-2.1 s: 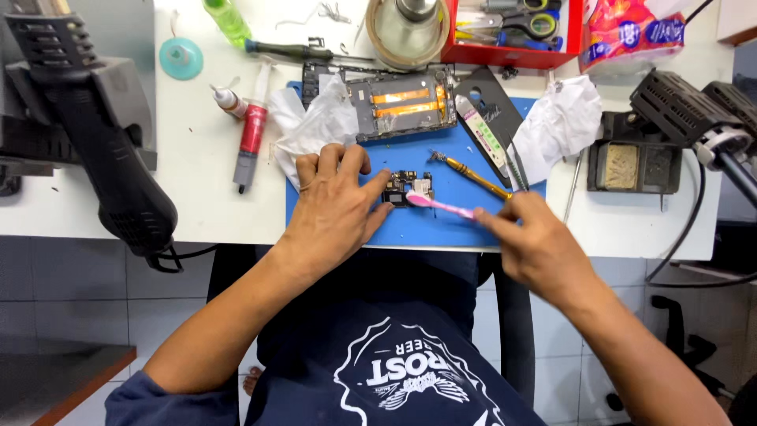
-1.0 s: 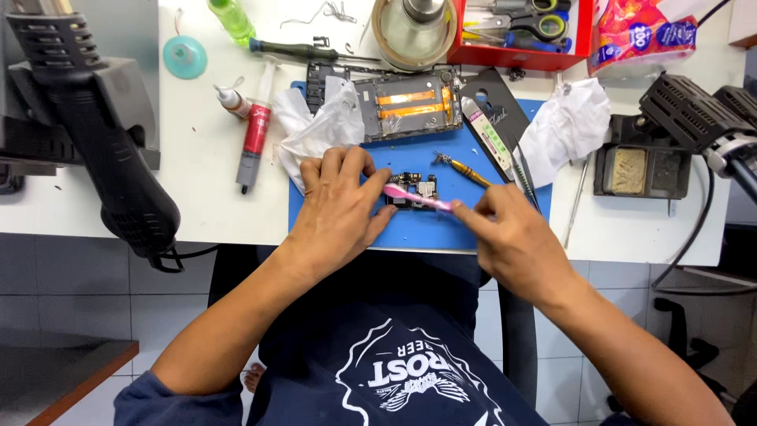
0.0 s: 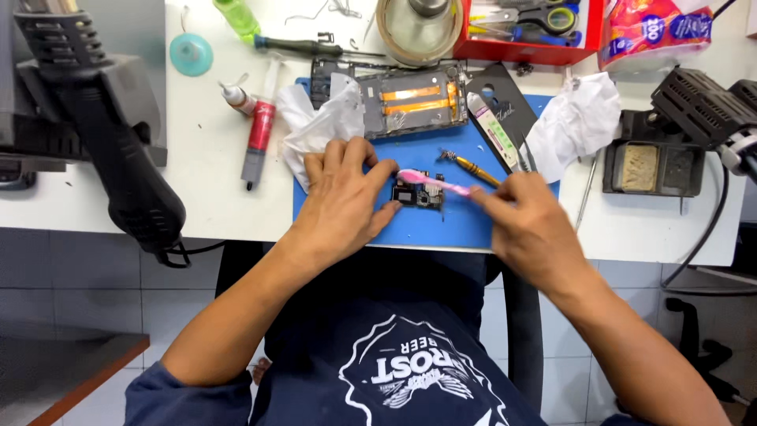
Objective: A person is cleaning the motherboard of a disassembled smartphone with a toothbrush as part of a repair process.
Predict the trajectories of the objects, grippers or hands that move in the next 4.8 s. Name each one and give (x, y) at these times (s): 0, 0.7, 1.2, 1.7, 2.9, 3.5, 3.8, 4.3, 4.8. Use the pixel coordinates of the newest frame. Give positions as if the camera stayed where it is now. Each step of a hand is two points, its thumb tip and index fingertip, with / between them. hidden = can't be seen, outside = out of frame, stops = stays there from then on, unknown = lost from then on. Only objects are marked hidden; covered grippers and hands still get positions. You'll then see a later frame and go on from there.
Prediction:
pink toothbrush: (455, 188) (456, 208) (482, 197) (482, 211) (508, 25) (439, 213) (460, 207) (434, 211) (413, 210)
small black phone motherboard: (418, 191) (418, 191) (418, 191) (418, 191) (414, 187) (390, 198) stops
left hand: (392, 208)/(391, 172) (392, 207)/(395, 171) (391, 204)/(394, 172) (391, 206)/(395, 174) (390, 210)/(388, 177) (368, 220)/(363, 190) stops
right hand: (503, 206)/(472, 196) (506, 226)/(471, 207) (531, 219)/(500, 201) (531, 234)/(499, 214) (531, 75)/(517, 54) (474, 221)/(454, 216) (504, 218)/(474, 211) (486, 213)/(449, 209) (457, 209)/(426, 207)

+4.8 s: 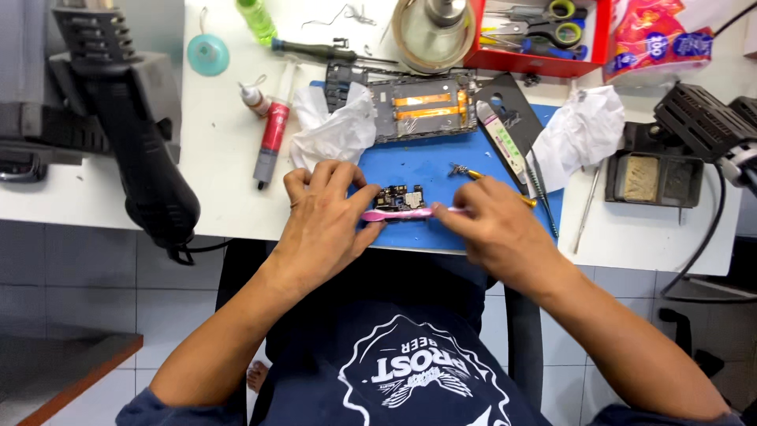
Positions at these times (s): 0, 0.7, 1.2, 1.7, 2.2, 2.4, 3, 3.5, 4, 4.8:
pink toothbrush: (422, 213) (455, 212) (504, 136) (542, 105) (465, 40) (464, 32) outside (460, 159) (423, 106) (449, 223)
crumpled white tissue: (332, 128) (332, 128) (343, 131) (348, 104) (389, 125) (371, 126) (336, 112) (382, 155) (371, 148) (382, 166)
left hand: (377, 225)/(376, 193) (378, 221)/(377, 191) (336, 156)/(336, 127) (309, 101)/(300, 108) (357, 152)/(359, 108) (318, 103)/(337, 94) (323, 105)/(314, 73) (363, 170)/(373, 138) (347, 161)/(362, 124) (381, 224)/(377, 194)
right hand: (466, 214)/(436, 211) (505, 214)/(471, 211) (516, 171)/(508, 156) (478, 139)/(479, 108) (412, 113)/(413, 98) (400, 118)/(401, 46) (430, 40)/outside (438, 189)/(451, 160) (406, 153)/(403, 127) (468, 231)/(460, 226)

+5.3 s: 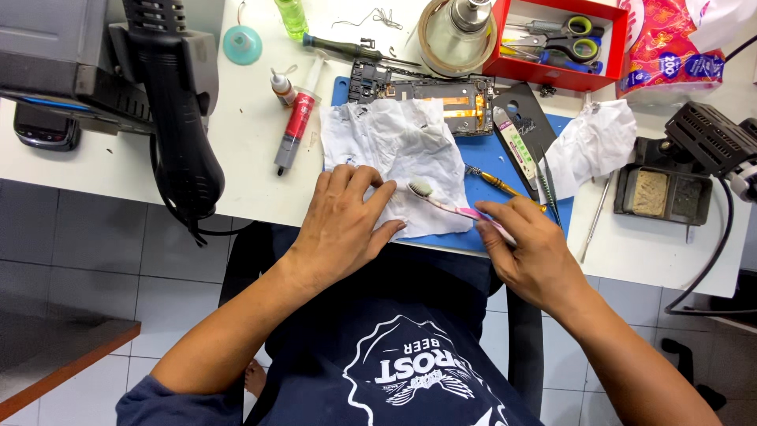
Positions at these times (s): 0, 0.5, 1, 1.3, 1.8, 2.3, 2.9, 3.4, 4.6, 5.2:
pink toothbrush: (466, 212) (454, 213) (471, 210) (467, 209) (473, 217) (445, 214) (457, 217) (466, 183) (470, 213) (441, 208)
crumpled white tissue: (394, 164) (393, 164) (396, 163) (396, 164) (396, 163) (392, 166) (395, 165) (391, 165) (388, 211) (387, 207)
left hand: (397, 222)/(393, 187) (394, 208)/(391, 179) (409, 220)/(405, 189) (411, 224)/(402, 191) (405, 219)/(401, 191) (390, 223)/(389, 190) (395, 221)/(390, 192) (380, 240)/(375, 191) (386, 217)/(391, 192) (391, 218)/(389, 189)
right hand: (480, 221)/(475, 209) (476, 223)/(464, 217) (491, 222)/(483, 218) (489, 214)/(478, 213) (504, 215)/(485, 215) (467, 213)/(456, 215) (478, 214)/(463, 216) (471, 198)/(464, 183) (479, 237)/(469, 214) (482, 221)/(453, 209)

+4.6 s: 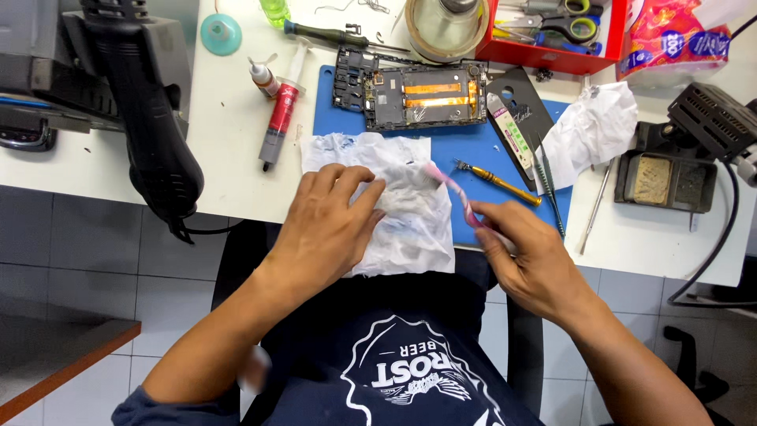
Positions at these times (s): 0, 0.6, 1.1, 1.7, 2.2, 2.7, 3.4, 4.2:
pink toothbrush: (466, 204) (437, 200) (472, 198) (473, 205) (457, 202) (436, 194) (477, 167) (484, 99)
crumpled white tissue: (381, 204) (380, 199) (385, 196) (381, 198) (381, 199) (379, 198) (380, 195) (384, 135)
left hand: (379, 210)/(383, 184) (385, 211)/(381, 180) (391, 207)/(387, 181) (386, 208)/(383, 182) (384, 214)/(383, 182) (363, 226)/(360, 177) (363, 187)/(353, 159) (327, 120)/(312, 111)
right hand: (476, 229)/(465, 205) (480, 212)/(449, 200) (504, 210)/(480, 203) (515, 210)/(489, 208) (497, 208)/(471, 205) (465, 197)/(447, 198) (459, 197)/(469, 181) (451, 139)/(470, 139)

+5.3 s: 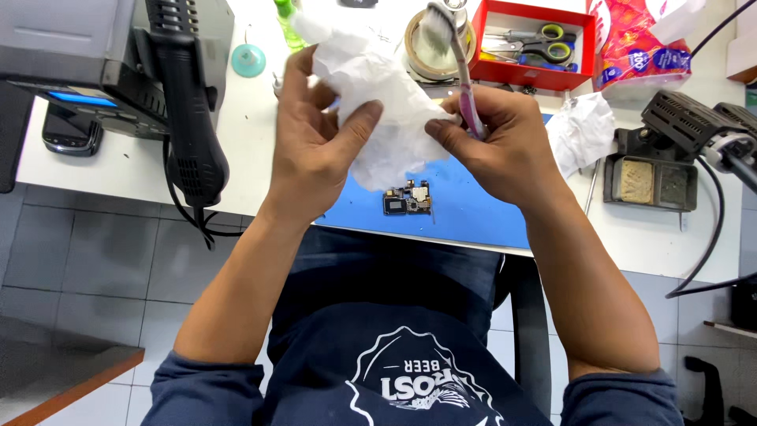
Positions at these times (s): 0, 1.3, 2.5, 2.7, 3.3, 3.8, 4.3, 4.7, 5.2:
pink toothbrush: (465, 85) (506, 68) (449, 198) (457, 196) (453, 198) (469, 190) (472, 204) (459, 206) (469, 196)
crumpled white tissue: (381, 109) (440, 139) (393, 196) stops
left hand: (376, 108)/(340, 55) (393, 129)/(403, 129) (392, 215)/(389, 198) (395, 210)/(389, 199) (399, 211)/(391, 204) stops
right hand: (430, 125)/(449, 127) (481, 113)/(489, 100) (481, 215)/(458, 200) (476, 209)/(461, 201) (478, 219)/(454, 206) (502, 205)/(476, 196) (511, 220)/(477, 208) (495, 224)/(465, 213) (505, 213)/(475, 200)

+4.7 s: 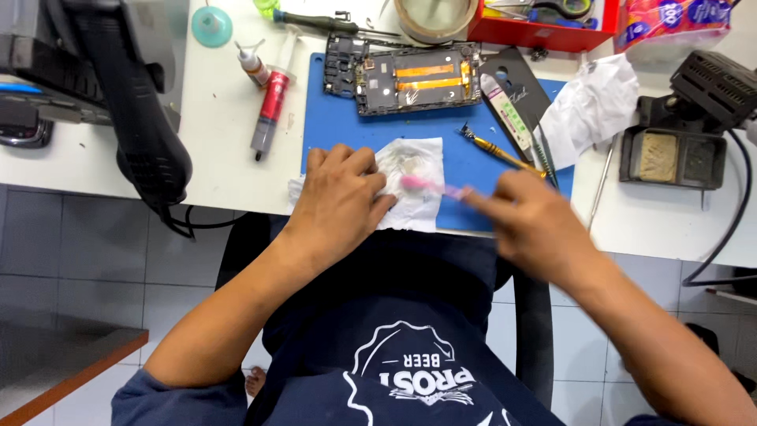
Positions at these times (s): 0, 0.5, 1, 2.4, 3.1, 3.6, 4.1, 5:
pink toothbrush: (457, 192) (468, 180) (467, 157) (431, 182) (439, 174) (506, 125) (485, 154) (449, 185)
crumpled white tissue: (384, 185) (385, 186) (397, 186) (409, 156) (409, 149) (363, 101) (375, 135) (374, 142)
left hand: (388, 197)/(378, 194) (390, 200)/(380, 194) (375, 183)/(376, 185) (384, 203)/(367, 181) (384, 196)/(367, 172) (305, 74)/(296, 64) (408, 175)/(415, 148) (408, 197)/(400, 169)
right hand: (497, 210)/(463, 199) (508, 198)/(474, 184) (482, 176)/(470, 166) (466, 191)/(442, 188) (472, 189)/(444, 183) (519, 156)/(509, 141) (496, 177)/(491, 163) (485, 206)/(463, 198)

